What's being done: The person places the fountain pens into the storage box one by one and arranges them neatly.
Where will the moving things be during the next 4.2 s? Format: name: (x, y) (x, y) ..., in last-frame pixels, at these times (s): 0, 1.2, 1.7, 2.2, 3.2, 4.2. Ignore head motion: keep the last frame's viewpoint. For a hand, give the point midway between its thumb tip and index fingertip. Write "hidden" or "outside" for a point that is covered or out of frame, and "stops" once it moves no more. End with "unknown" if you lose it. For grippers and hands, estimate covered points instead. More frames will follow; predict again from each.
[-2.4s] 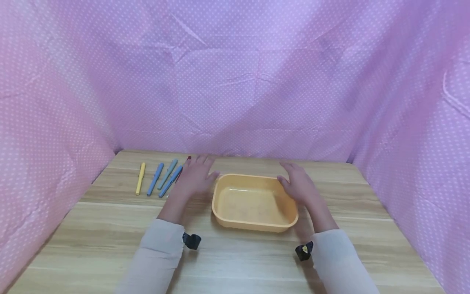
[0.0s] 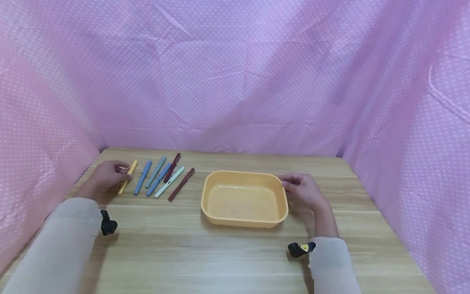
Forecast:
yellow fountain pen: (128, 177) (127, 164) (138, 155) (153, 148) (183, 149) (204, 158)
left hand: (124, 174) (126, 164) (136, 154) (152, 146) (182, 146) (204, 156)

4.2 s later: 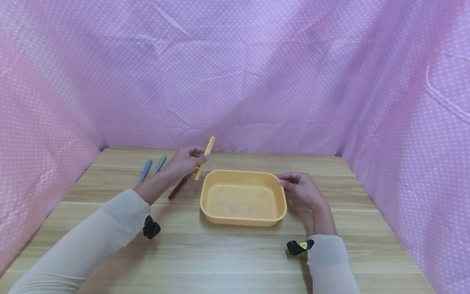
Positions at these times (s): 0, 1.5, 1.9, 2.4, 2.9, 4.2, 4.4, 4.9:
yellow fountain pen: (205, 158) (229, 180) (235, 184) (243, 187) (251, 190) (263, 199) (264, 200) (266, 202)
left hand: (205, 157) (229, 178) (236, 182) (245, 186) (253, 189) (265, 203) (265, 202) (265, 206)

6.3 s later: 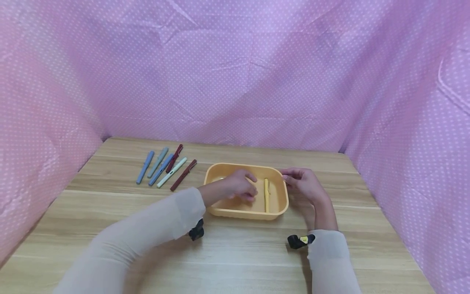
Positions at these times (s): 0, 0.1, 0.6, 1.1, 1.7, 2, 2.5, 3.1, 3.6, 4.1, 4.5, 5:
dark red fountain pen: (184, 176) (184, 176) (184, 176) (184, 176) (184, 176) (184, 176) (183, 176) (185, 177) (187, 175) (188, 176) (187, 169) (188, 160)
left hand: (255, 190) (252, 188) (238, 173) (223, 160) (201, 153) (192, 158) (185, 170) (183, 174) (186, 173) (187, 174) (187, 167) (188, 158)

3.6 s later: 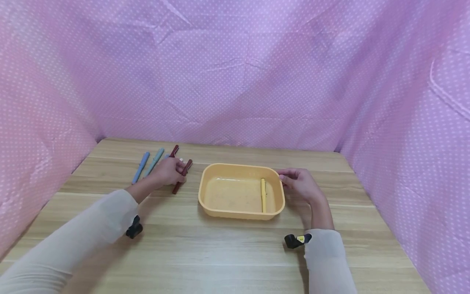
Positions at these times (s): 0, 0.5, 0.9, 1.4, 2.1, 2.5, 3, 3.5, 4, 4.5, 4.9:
dark red fountain pen: (183, 176) (184, 177) (183, 170) (184, 162) (189, 152) (196, 151) (210, 151) (224, 154) (237, 158) (247, 163) (251, 172)
left hand: (182, 174) (183, 175) (183, 168) (184, 159) (189, 149) (196, 147) (211, 147) (224, 150) (238, 153) (250, 159) (255, 167)

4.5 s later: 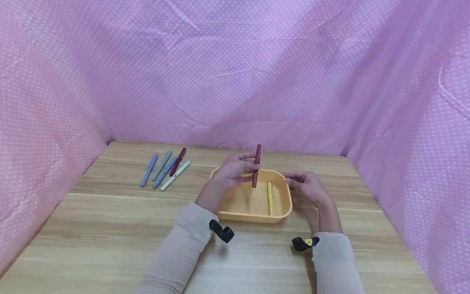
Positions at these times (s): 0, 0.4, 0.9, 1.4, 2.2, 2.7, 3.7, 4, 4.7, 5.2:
dark red fountain pen: (256, 166) (260, 174) (263, 184) (264, 193) (256, 194) (259, 195) (263, 199) stops
left hand: (258, 162) (263, 170) (266, 180) (266, 190) (255, 196) (259, 195) (261, 204) (265, 204) (263, 193) (257, 177)

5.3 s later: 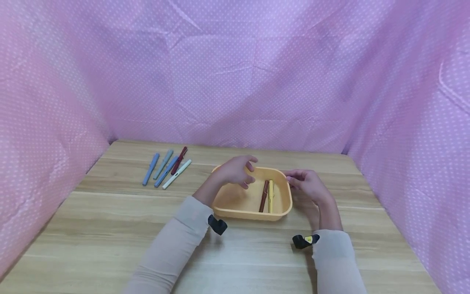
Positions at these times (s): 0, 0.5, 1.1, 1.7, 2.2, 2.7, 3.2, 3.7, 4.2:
left hand: (254, 172) (234, 158) (207, 149) (177, 152) (155, 152) (149, 155) (149, 162) (149, 162) (146, 161)

